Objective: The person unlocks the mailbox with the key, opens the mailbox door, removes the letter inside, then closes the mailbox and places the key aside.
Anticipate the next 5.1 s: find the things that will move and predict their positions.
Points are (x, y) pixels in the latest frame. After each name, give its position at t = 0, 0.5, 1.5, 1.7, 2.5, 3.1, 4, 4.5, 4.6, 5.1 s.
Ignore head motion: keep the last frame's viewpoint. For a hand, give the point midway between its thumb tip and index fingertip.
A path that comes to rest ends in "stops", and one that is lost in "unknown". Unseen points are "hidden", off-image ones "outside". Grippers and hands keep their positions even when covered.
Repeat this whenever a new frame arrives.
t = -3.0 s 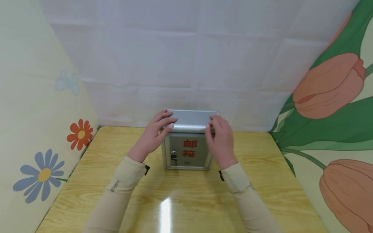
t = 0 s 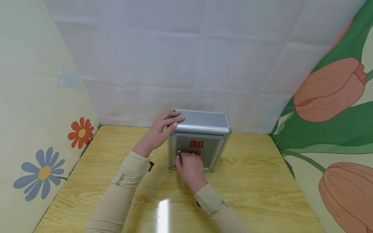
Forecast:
right hand: (181, 163) (181, 162) (182, 154) (179, 144) (180, 146) (189, 167) (248, 177) (266, 168) (268, 167) (269, 166)

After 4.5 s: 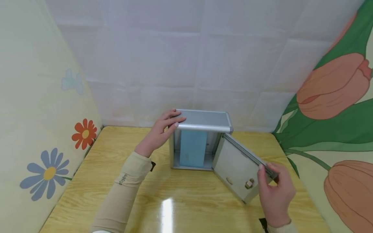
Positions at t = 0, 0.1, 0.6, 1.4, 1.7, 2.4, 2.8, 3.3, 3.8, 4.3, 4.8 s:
right hand: (268, 167) (270, 165) (272, 165) (222, 174) (209, 169) (202, 157) (202, 155) (203, 152) (204, 151) (201, 154) (210, 162)

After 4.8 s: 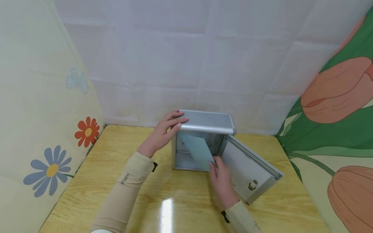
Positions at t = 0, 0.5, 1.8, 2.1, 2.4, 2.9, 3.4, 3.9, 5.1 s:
light blue envelope: (198, 151) (202, 175) (196, 200) (196, 196) (196, 191) stops
right hand: (212, 163) (207, 180) (198, 212) (197, 207) (197, 200) (197, 198) (194, 188) (207, 170) (245, 163)

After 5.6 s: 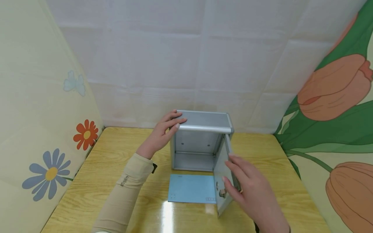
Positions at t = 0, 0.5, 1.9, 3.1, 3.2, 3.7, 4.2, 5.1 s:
black-headed keys: (228, 194) (228, 194) (228, 194) (228, 194) (228, 194) (182, 157) stops
right hand: (227, 172) (208, 175) (186, 141) (187, 142) (187, 146) (183, 158) stops

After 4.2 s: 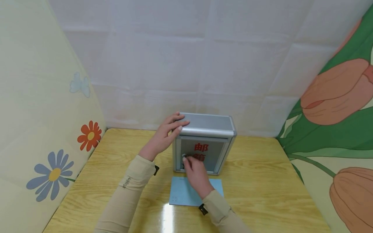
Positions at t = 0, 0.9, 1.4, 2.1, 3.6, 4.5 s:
black-headed keys: (185, 159) (184, 159) (184, 161) (183, 161) (230, 185) (234, 192)
right hand: (184, 162) (183, 161) (181, 163) (182, 163) (229, 186) (234, 195)

